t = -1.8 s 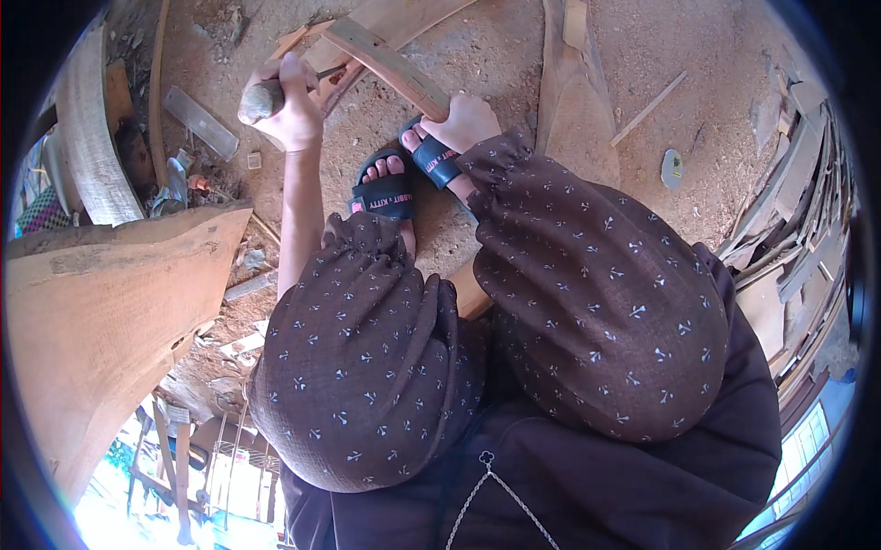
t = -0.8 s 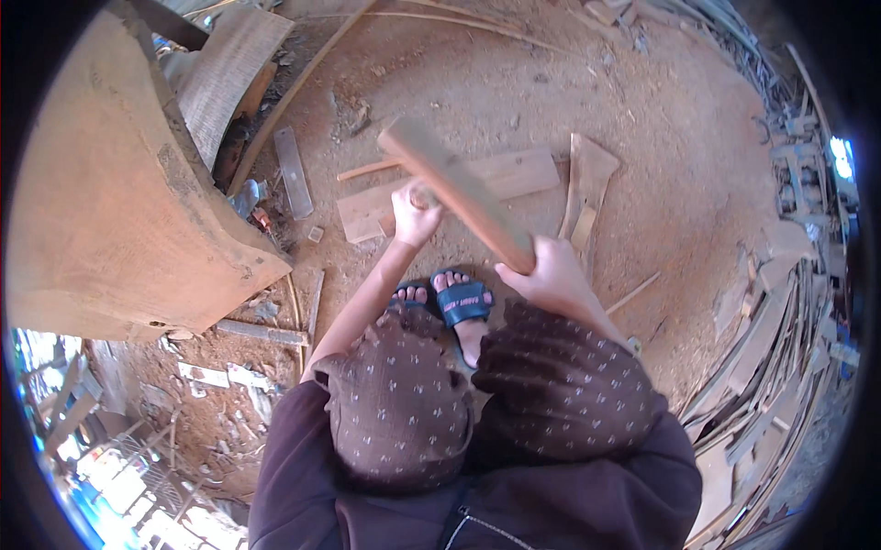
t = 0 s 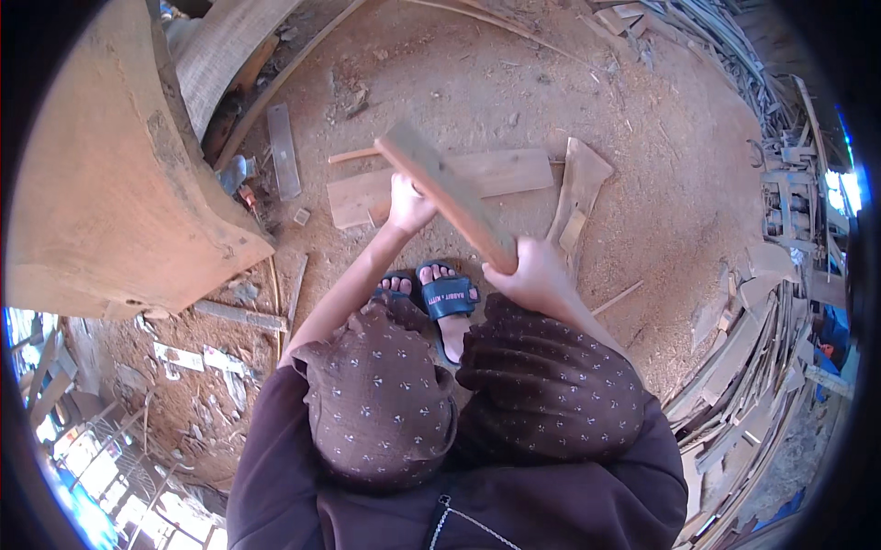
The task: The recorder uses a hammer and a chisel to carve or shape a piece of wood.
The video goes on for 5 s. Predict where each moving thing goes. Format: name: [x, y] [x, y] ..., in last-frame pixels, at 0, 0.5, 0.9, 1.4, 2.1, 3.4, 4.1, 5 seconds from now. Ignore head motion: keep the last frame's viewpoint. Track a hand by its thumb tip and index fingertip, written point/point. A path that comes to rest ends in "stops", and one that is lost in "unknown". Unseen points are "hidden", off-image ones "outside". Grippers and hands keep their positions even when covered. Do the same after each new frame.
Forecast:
wooden-handled chisel: [411, 172] [406, 156] [398, 155] [392, 145] [362, 143] [376, 170] [371, 161] [375, 215]
long wooden mallet stick: [449, 198] [484, 173] [434, 201] [427, 202] [432, 206] [432, 205] [432, 205] [481, 219]
small mortised wood piece: [436, 198] [436, 198] [436, 198] [436, 198] [436, 198] [436, 198] [436, 198] [419, 207]
left hand: [446, 179]/[435, 177] [429, 156]/[423, 159] [423, 146]/[414, 161] [408, 117]/[399, 124] [350, 100]/[340, 109] [388, 144]/[379, 148] [391, 144]/[387, 149] [381, 222]/[379, 199]
right hand: [499, 266]/[510, 252] [488, 244]/[504, 241] [438, 249]/[458, 244] [436, 251]/[456, 245] [436, 257]/[455, 250] [438, 256]/[456, 247] [438, 256]/[456, 248] [466, 252]/[474, 253]

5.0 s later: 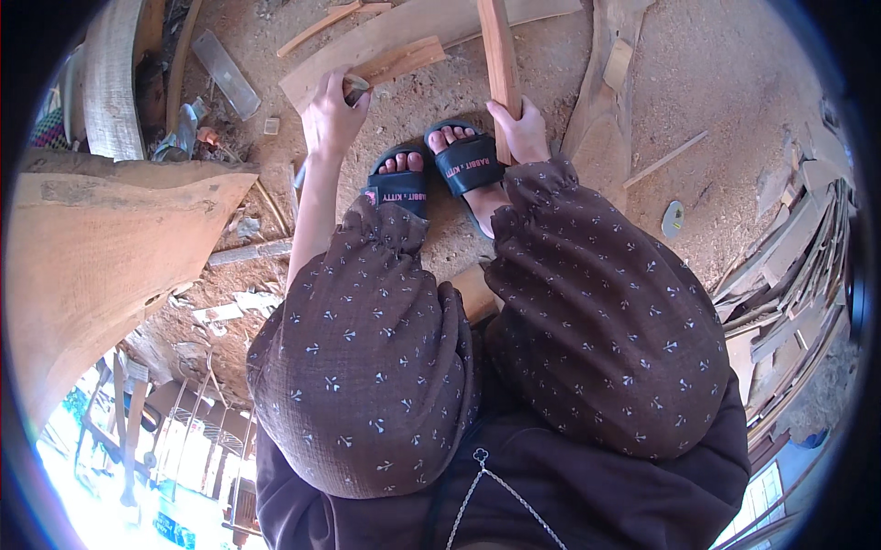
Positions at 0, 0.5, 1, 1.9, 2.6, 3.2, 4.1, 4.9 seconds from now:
wooden-handled chisel: [354, 87] [348, 81] [319, 85] [331, 58] [307, 8] [308, 18] [313, 13] [322, 16]
long wooden mallet stick: [501, 58] [482, 66] [475, 69] [474, 57] [470, 59] [466, 59] hidden [467, 63]
small mortised wood piece: [396, 62] [388, 49] [383, 48] [375, 32] stops
left hand: [365, 92]/[351, 67] [362, 88]/[342, 62] [347, 84]/[328, 70] [350, 67]/[334, 45] outside outside outside outside
right hand: [490, 102]/[502, 100] [478, 108]/[494, 103] stops

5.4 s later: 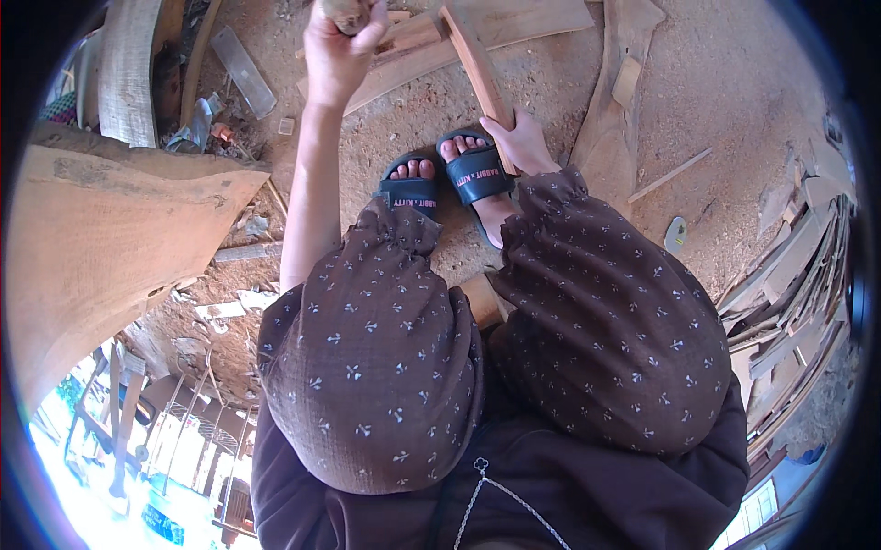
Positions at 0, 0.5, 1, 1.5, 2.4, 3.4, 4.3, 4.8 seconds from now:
wooden-handled chisel: [352, 19] [330, 11] [347, 7] [349, 12] [371, 2] [358, 4] [342, 20] [337, 9]
long wooden mallet stick: [480, 74] outside outside outside outside outside [359, 6] outside
left hand: [382, 9]/[350, 24] [359, 3]/[342, 7] [375, 4]/[357, 6] [375, 7]/[359, 6] [405, 3]/[405, 2] [395, 0]/[396, 3] [384, 1]/[383, 5] [375, 14]/[371, 1]
right hand: [484, 120]/[498, 114] [549, 52]/[566, 33] [545, 58]/[549, 12] [534, 87]/[540, 51] [484, 88]/[510, 85] [454, 76]/[487, 68] [432, 79]/[463, 76] [437, 60]/[454, 35]

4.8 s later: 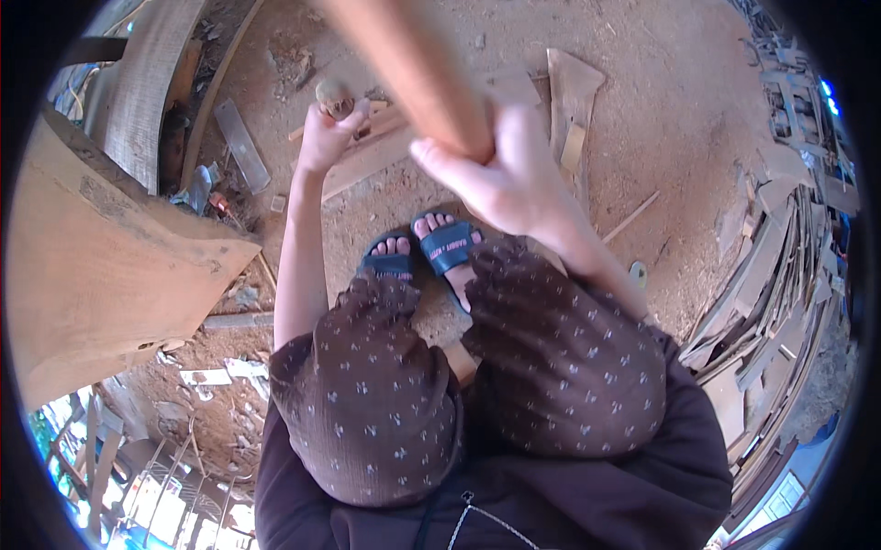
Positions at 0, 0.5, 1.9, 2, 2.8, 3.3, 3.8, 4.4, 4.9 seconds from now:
wooden-handled chisel: [337, 102] [337, 104] [310, 163] [314, 161] [324, 147] [310, 149] [318, 138] [341, 110] [337, 115]
long wooden mallet stick: [420, 76] [457, 96] [408, 139] stops
left hand: [367, 109]/[364, 96] [371, 102]/[368, 111] [260, 157]/[269, 166] [259, 156]/[269, 165] [349, 125]/[344, 136] [270, 132]/[284, 141] [341, 117]/[326, 124] [360, 91]/[351, 90] [355, 101]/[347, 101]
right hand: [424, 156]/[433, 135] [453, 150]/[461, 148] [420, 188]/[450, 185] [420, 188]/[450, 185] [423, 188]/[452, 181] stops

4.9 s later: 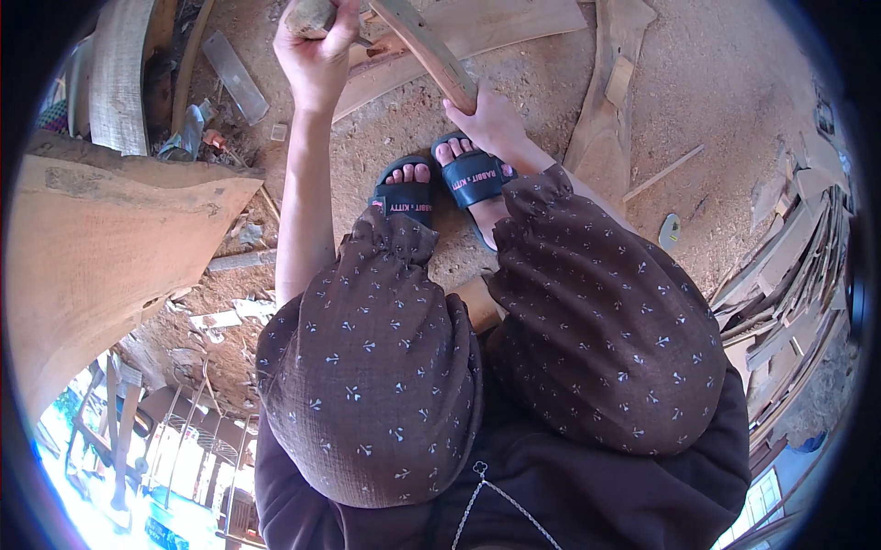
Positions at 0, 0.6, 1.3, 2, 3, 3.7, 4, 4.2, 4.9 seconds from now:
wooden-handled chisel: [326, 25] [338, 13] [336, 21] hidden [322, 22] [320, 20] [325, 5] [324, 8] outside
long wooden mallet stick: [428, 51] [445, 23] outside [359, 14] outside [489, 3] [456, 42] [451, 47] outside
left hand: [348, 6]/[338, 7] [374, 2]/[367, 7] outside/[372, 3] outside/[357, 1] [374, 10]/[357, 21] outside/[334, 14] outside outside outside
right hand: [445, 107]/[475, 99] [470, 90]/[497, 86] [473, 89]/[492, 54] [464, 100]/[484, 78] [474, 102]/[492, 80] [447, 42]/[481, 33] [459, 91]/[485, 97] [465, 95]/[489, 103] [460, 76]/[491, 75]

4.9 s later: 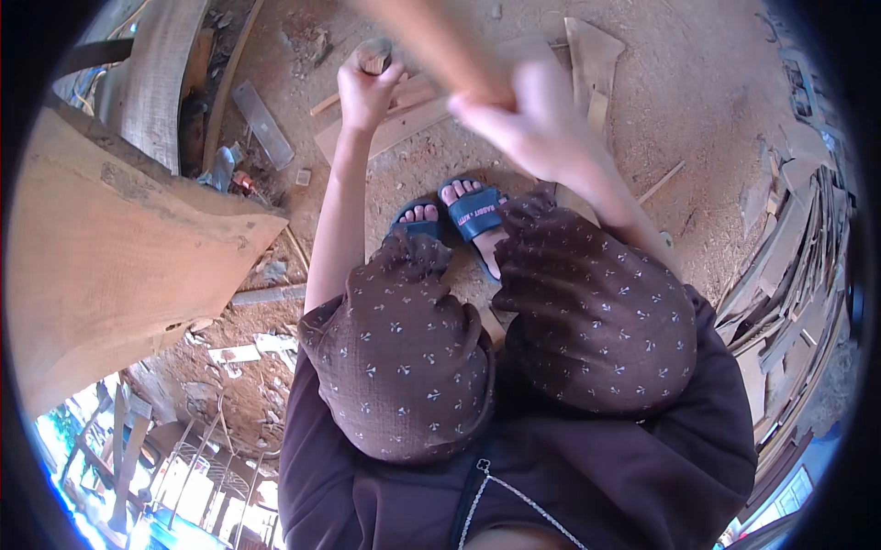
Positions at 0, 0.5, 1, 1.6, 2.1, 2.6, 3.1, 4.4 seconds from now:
wooden-handled chisel: [376, 62] [339, 70] [329, 71] [334, 73] [359, 147] [332, 120] [351, 85] [357, 81]
long wooden mallet stick: [447, 48] [468, 64] [428, 101] [436, 101] [430, 101] stops
left hand: [407, 57]/[398, 51] [353, 45]/[351, 55] [319, 47]/[318, 55] [333, 50]/[330, 64] [369, 126]/[367, 133] [346, 97]/[344, 103] [364, 64]/[366, 71] [375, 60]/[375, 66]
right hand: [457, 120]/[479, 118] [455, 80]/[471, 72] [444, 150]/[464, 155] [446, 156]/[467, 163] [446, 157]/[467, 161] stops

